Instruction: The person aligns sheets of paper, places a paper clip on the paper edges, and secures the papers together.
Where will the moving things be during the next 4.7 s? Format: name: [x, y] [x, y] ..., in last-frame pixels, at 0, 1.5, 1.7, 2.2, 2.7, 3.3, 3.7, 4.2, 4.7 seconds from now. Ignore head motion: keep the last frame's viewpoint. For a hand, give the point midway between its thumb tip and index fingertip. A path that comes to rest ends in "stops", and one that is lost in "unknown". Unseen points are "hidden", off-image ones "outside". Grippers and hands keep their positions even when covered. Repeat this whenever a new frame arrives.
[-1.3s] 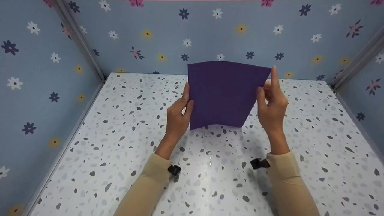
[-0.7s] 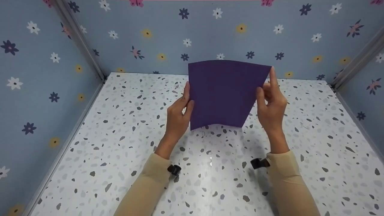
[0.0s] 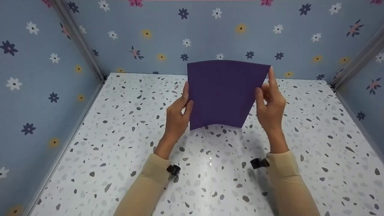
left hand: [185, 90] [185, 90] [185, 90] [185, 90] [185, 90] [185, 90] [184, 90] [186, 93] [189, 99]
right hand: [259, 76] [257, 78] [257, 78] [256, 78] [255, 78] [254, 79] stops

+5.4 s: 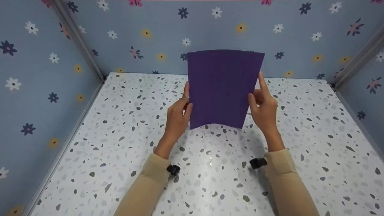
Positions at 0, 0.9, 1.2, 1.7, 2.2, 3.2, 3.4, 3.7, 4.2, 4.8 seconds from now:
left hand: [188, 101] [189, 97] [189, 102] [188, 103] [188, 97] [187, 95] [187, 95] [185, 95] [183, 96] [181, 91]
right hand: [250, 82] [248, 82] [247, 83] [247, 84] [244, 85] [242, 88] [241, 88] stops

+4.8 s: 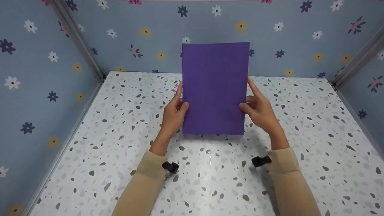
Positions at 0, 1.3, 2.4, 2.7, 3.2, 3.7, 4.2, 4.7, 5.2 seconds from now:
right hand: [240, 89] [237, 91] [236, 91] [236, 90] [236, 89] [240, 85] [244, 83] [246, 81] [247, 82]

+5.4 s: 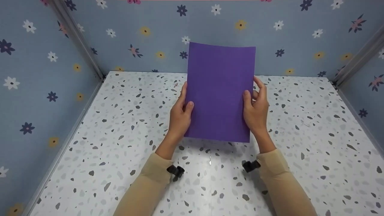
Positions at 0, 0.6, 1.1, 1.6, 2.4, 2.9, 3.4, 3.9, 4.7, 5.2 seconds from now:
stack of purple paper sheets: [220, 93] [219, 93] [220, 93] [221, 95] [222, 94] [226, 92] [233, 87] [237, 85] stops
left hand: [185, 90] [185, 90] [185, 91] [187, 91] [188, 90] [185, 89] [176, 86] [176, 86] [174, 78] [172, 79]
right hand: [246, 81] [246, 81] [246, 81] [247, 81] [248, 80] [254, 78] [262, 75] [267, 74] [270, 73] [270, 72]

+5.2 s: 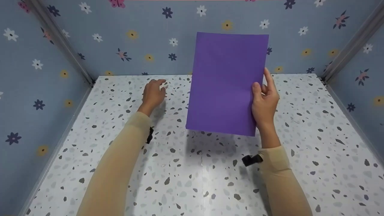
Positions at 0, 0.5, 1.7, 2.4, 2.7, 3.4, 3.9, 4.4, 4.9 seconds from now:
left hand: [161, 82] [162, 85] [165, 89] [161, 92] [160, 96] [158, 96] [158, 97] [157, 97] [159, 92]

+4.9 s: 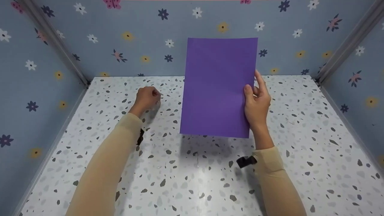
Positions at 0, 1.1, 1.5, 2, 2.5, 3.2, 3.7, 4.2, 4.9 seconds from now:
stack of purple paper sheets: [218, 88] [212, 91] [210, 94] [208, 95] stops
small paper clip: [161, 95] [170, 71] [169, 63] [170, 55] [169, 50] [171, 48] [172, 48] [175, 49] [175, 50]
left hand: [155, 93] [164, 65] [163, 57] [164, 50] [164, 45] [164, 41] [167, 42] [169, 43] [169, 44]
right hand: [246, 75] [239, 76] [236, 77] [235, 78] stops

